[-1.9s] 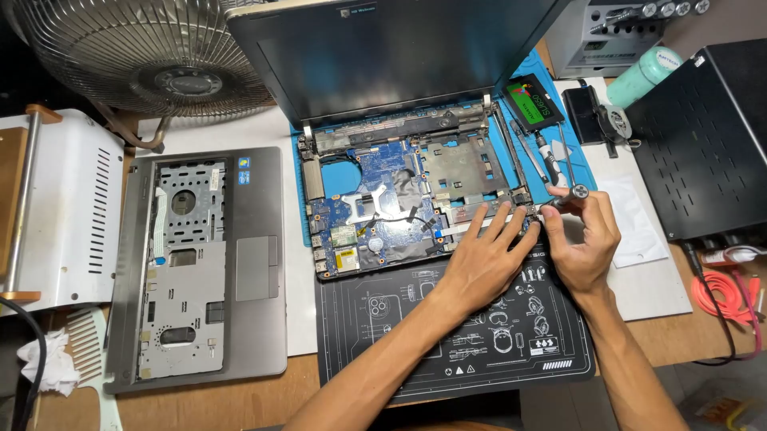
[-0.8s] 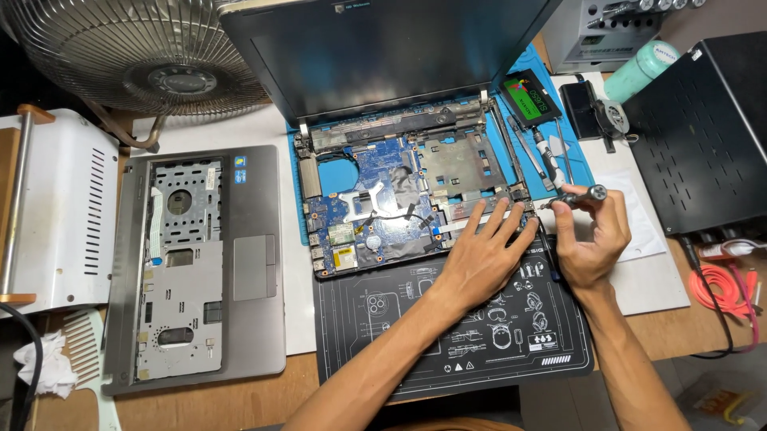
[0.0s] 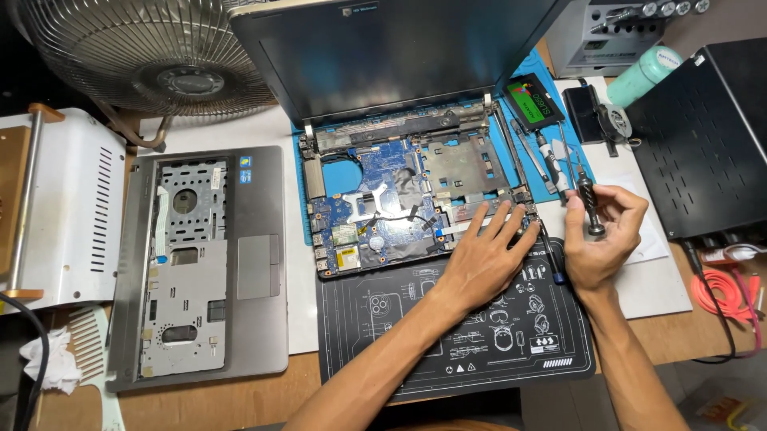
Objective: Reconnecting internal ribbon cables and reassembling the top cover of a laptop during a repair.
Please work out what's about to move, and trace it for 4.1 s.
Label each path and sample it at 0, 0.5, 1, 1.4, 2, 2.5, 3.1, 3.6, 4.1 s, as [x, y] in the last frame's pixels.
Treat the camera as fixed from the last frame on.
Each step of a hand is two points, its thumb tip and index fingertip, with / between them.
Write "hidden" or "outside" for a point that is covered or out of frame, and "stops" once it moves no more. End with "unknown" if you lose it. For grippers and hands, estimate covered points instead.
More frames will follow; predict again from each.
silver precision screwdriver: [587, 200] [625, 194] [619, 200] [611, 197] [582, 205] [613, 203] stops
white ribbon cable with blue tip: [453, 229] [453, 229] [453, 229] [453, 229] [453, 229] [444, 206] [451, 222] [447, 227] [444, 229]
left hand: [517, 254]/[535, 223] [521, 252]/[533, 224] [520, 253]/[532, 223] [516, 251]/[530, 224] [468, 247]/[471, 219] [433, 245]/[439, 226] [414, 235]/[427, 219] [423, 241]/[433, 226] [424, 241]/[433, 226]
right hand: [578, 197]/[598, 191] [620, 187]/[635, 181] [612, 194]/[624, 185] [604, 194]/[616, 182] [563, 191]/[565, 185] [458, 199]/[460, 197] [453, 228]/[454, 218] [448, 238]/[452, 224] [448, 233]/[450, 225]

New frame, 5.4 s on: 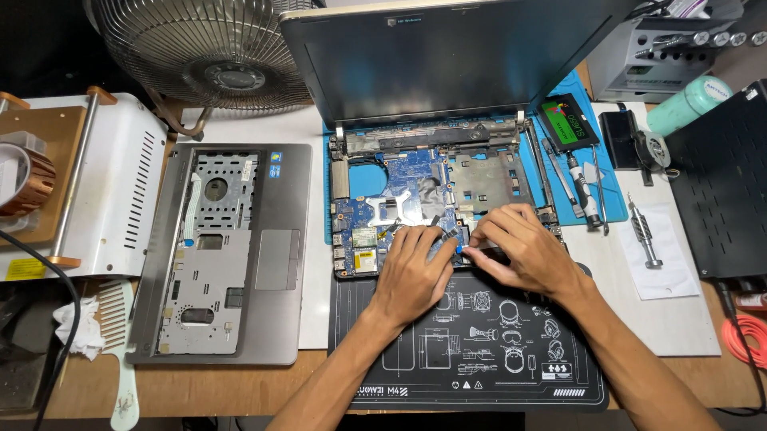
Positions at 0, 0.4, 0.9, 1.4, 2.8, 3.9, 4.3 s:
white ribbon cable with blue tip: [467, 248] [470, 245] [468, 253] [472, 261] [456, 238] [481, 228] [470, 228]
left hand: [447, 255]/[454, 244] [443, 273]/[458, 263] unknown
right hand: [468, 248]/[476, 246] [465, 250]/[471, 241] [464, 250]/[469, 241] [476, 238]/[483, 239] [471, 246]/[472, 239] [489, 233]/[489, 231] [486, 233]/[487, 230]

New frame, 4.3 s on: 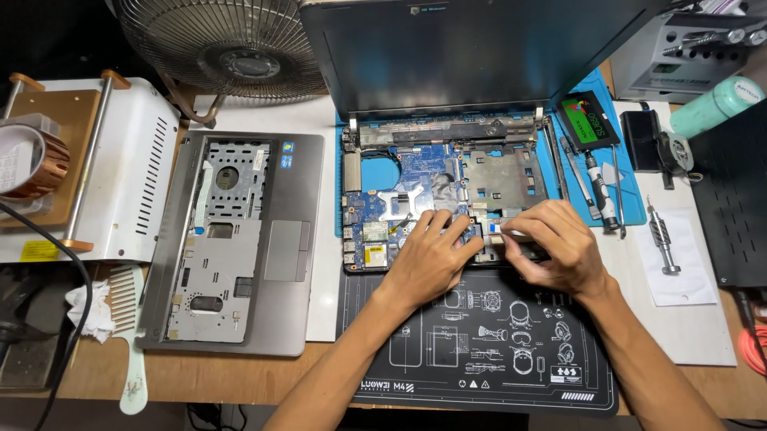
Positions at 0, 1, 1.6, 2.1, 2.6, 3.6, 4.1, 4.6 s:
left hand: [462, 240]/[474, 244] [458, 243]/[485, 237] [461, 241]/[489, 233] [462, 240]/[489, 232] [464, 241]/[488, 232] [463, 242]/[488, 236] [457, 240]/[482, 232] [452, 235]/[477, 233]

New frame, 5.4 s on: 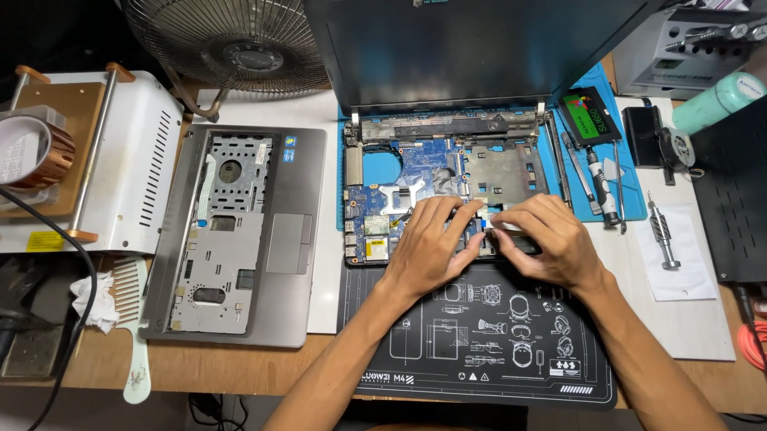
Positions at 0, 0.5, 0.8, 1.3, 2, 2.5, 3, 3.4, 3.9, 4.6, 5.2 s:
left hand: [479, 235]/[479, 203] [481, 236]/[481, 218] [481, 235]/[481, 221] [477, 231]/[479, 225] [460, 228]/[474, 220] [457, 230]/[471, 225] [456, 227]/[474, 234] [456, 228]/[470, 242] stops

